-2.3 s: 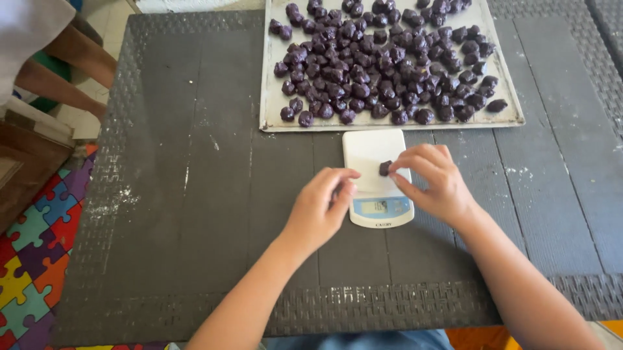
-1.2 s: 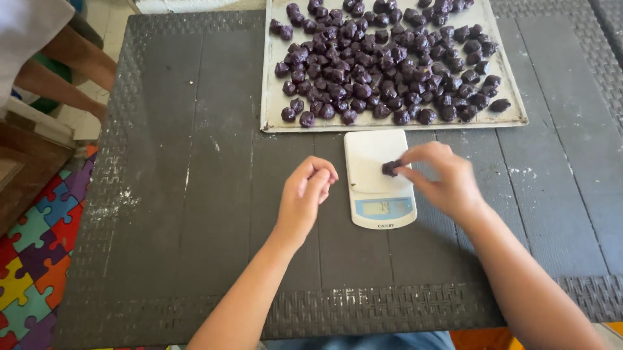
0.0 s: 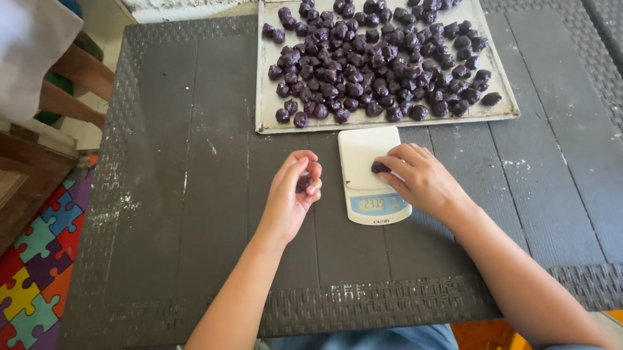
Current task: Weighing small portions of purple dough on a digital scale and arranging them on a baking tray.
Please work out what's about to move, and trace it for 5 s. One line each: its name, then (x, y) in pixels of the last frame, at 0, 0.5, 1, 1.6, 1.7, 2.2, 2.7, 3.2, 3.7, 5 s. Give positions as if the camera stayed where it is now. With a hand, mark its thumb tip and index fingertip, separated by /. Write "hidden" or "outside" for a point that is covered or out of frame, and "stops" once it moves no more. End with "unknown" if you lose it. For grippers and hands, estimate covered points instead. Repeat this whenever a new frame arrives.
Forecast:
white digital kitchen scale: (374, 176) (374, 176) (374, 176) (374, 176) (374, 176) (374, 176) (374, 176) (374, 176) (374, 176) (237, 182)
round purple dough ball: (381, 167) (399, 153) (421, 136) (473, 100) (484, 93) (564, 38) (366, 152) (366, 152) (464, 95) hidden
small purple dough piece: (304, 183) (292, 180) (306, 169) (286, 173) (288, 173) (289, 173) (282, 172) (286, 167) (312, 167) hidden
left hand: (305, 159)/(311, 159) (294, 156)/(298, 155) (302, 165)/(308, 151) (280, 147)/(288, 178) (284, 148)/(291, 178) (285, 149)/(292, 176) (276, 147)/(286, 177) (275, 147)/(292, 165) (300, 157)/(327, 173) (274, 186)/(246, 153)
right hand: (382, 174)/(380, 160) (440, 150)/(426, 182) (423, 144)/(412, 130) (515, 107)/(473, 139) (524, 74)/(500, 79) (605, 22)/(555, 38) (443, 138)/(461, 92) (381, 168)/(374, 142) (493, 85)/(476, 95) (527, 103)/(521, 86)

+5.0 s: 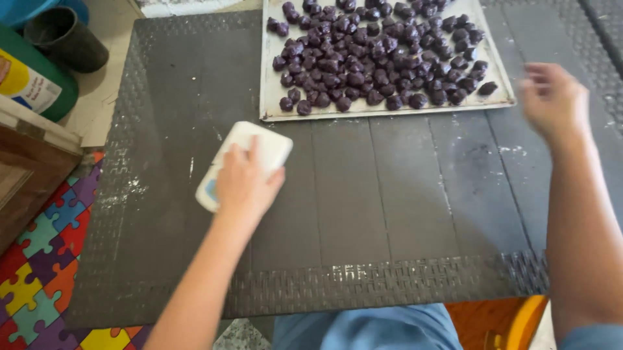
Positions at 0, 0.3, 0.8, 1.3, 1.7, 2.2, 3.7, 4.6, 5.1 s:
white digital kitchen scale: (243, 167) (188, 156) stops
metal baking tray of purple dough balls: (382, 47) (382, 46) (373, 65) (368, 101) (364, 106) (359, 102) stops
small purple dough piece: hidden hidden (204, 129) (196, 117) stops
purple dough ball: (488, 88) (488, 88) (488, 88) (488, 88) (488, 88) (339, 213) hidden (329, 232) (329, 229)
purple dough ball: hidden hidden hidden (367, 198) (367, 198) (367, 198) hidden (345, 222) (345, 222)
left hand: (279, 170)/(252, 137) (224, 134)/(200, 111) (202, 139)/(203, 120) (278, 157)/(278, 143) (266, 136)/(266, 120) (341, 221)/(336, 204) (258, 228)/(288, 264) (334, 239)/(332, 221) (327, 198)/(327, 188)
right hand: (524, 91)/(518, 75) (516, 95)/(515, 92) (500, 128)/(503, 145) (450, 246)/(435, 229) (447, 266)/(417, 249) (387, 217)/(385, 197) (418, 210)/(410, 250) (345, 233)/(338, 215) (344, 205)/(346, 186)

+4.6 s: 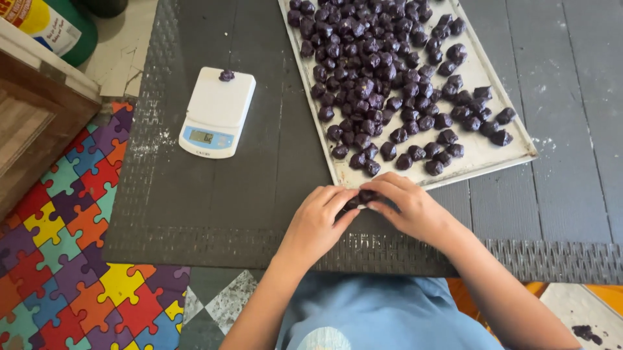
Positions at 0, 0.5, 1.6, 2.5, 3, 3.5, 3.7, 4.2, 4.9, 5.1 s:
purple dough ball: (351, 203) (356, 185) stops
purple dough ball: (367, 195) (372, 181) stops
purple dough ball: (357, 161) hidden hidden (383, 191) (385, 184) stops
purple dough ball: (372, 168) (371, 165) hidden (419, 149) stops
purple dough ball: (388, 151) (388, 151) (388, 151) (388, 151) hidden hidden hidden (422, 175) (430, 148) (430, 148)
purple dough ball: (404, 161) (404, 161) (404, 161) (404, 161) hidden hidden hidden (448, 156) (443, 145) (443, 145)
left hand: (357, 210)/(358, 192) (355, 170)/(356, 161) (393, 185)/(399, 174) (386, 201)/(381, 182) (379, 153)/(397, 147) (407, 117)/(416, 123) (422, 139)/(401, 181) (414, 194)/(415, 175) (321, 139)/(319, 140) (329, 145)/(311, 133)
right hand: (368, 206)/(362, 188) (368, 179)/(372, 161) (430, 164)/(427, 173) (408, 180)/(402, 165) (450, 154)/(447, 127) (477, 158)/(466, 175) (484, 148)/(478, 184) (437, 181)/(434, 163) (541, 128)/(542, 119) (496, 171)/(515, 147)

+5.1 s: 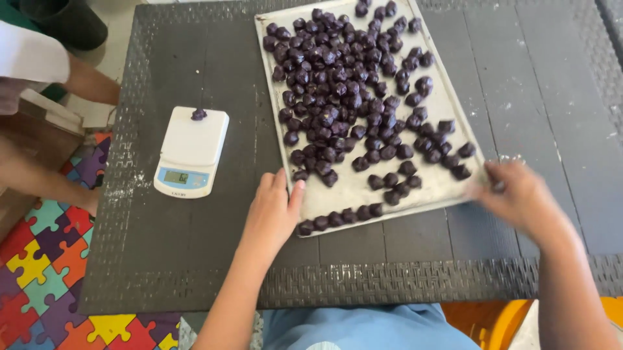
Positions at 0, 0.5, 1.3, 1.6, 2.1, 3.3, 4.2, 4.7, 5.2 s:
metal baking tray of purple dough balls: (362, 105) (372, 76) (381, 73) stops
purple dough ball: (376, 210) (376, 210) (369, 174) stops
purple dough ball: (391, 197) (391, 197) (387, 171) stops
purple dough ball: hidden hidden hidden hidden (398, 157) (433, 170) (420, 170) hidden hidden
purple dough ball: hidden hidden hidden hidden hidden hidden (395, 139) (432, 173) (430, 173)
purple dough ball: hidden hidden hidden hidden hidden hidden (433, 133) (448, 170) (444, 171)
left hand: (300, 183)/(284, 170) (296, 122)/(294, 140) (368, 188)/(372, 166) (370, 186)/(372, 168) (371, 153)/(375, 142) (409, 183)/(408, 167) (411, 148)/(397, 142) (436, 187)/(435, 170) (441, 163)/(434, 150)
right hand: (467, 195)/(484, 168) (456, 190)/(478, 154) (387, 179)/(386, 165) (382, 182)/(381, 169) (399, 167)/(399, 157) (424, 181)/(426, 164) (429, 145)/(432, 132) (452, 181)/(448, 165) (466, 164)/(464, 152)

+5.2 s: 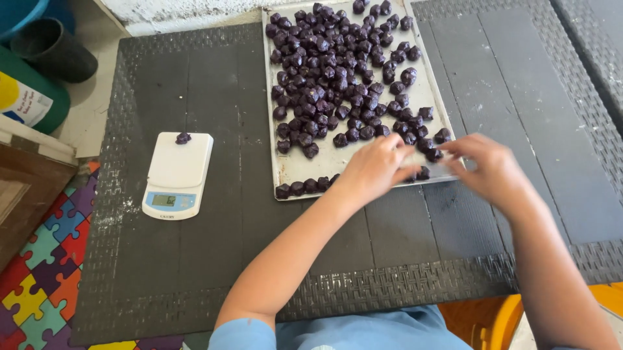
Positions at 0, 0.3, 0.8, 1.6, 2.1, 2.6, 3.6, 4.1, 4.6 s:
purple dough ball: hidden hidden hidden (453, 161) (437, 173) (425, 174) stops
purple dough ball: (434, 155) (441, 152) (492, 166) (490, 150) (451, 170) (439, 171) stops
purple dough ball: (442, 136) (442, 136) (442, 136) (442, 136) (442, 136) (442, 136) (459, 169) (447, 170) (443, 171)
left hand: (417, 166)/(410, 154) (421, 146)/(431, 145) (454, 148)/(465, 143) (460, 176)/(454, 161) (433, 182)/(441, 160) (432, 191)/(423, 161) (457, 184)/(448, 159) (293, 132)/(297, 124) (296, 199)/(296, 183)
right hand: (440, 165)/(438, 154) (439, 164)/(444, 154) (497, 154)/(485, 167) (481, 162)/(487, 145) (454, 181)/(451, 165) (452, 145)/(453, 124) (464, 184)/(459, 161) (449, 170)/(440, 158) (320, 199)/(318, 179)

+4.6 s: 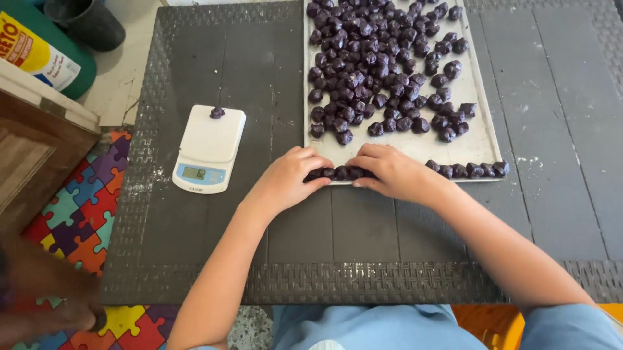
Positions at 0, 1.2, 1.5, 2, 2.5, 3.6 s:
left hand: (329, 184)/(331, 167) (366, 185)/(357, 167) (379, 186)/(374, 161) (397, 183)/(392, 163) (426, 180)/(423, 161) (295, 103)/(303, 81)
right hand: (353, 186)/(352, 166) (387, 187)/(389, 162) (396, 185)/(396, 164) (427, 180)/(424, 160) (433, 184)/(436, 167) (466, 122)/(466, 113)

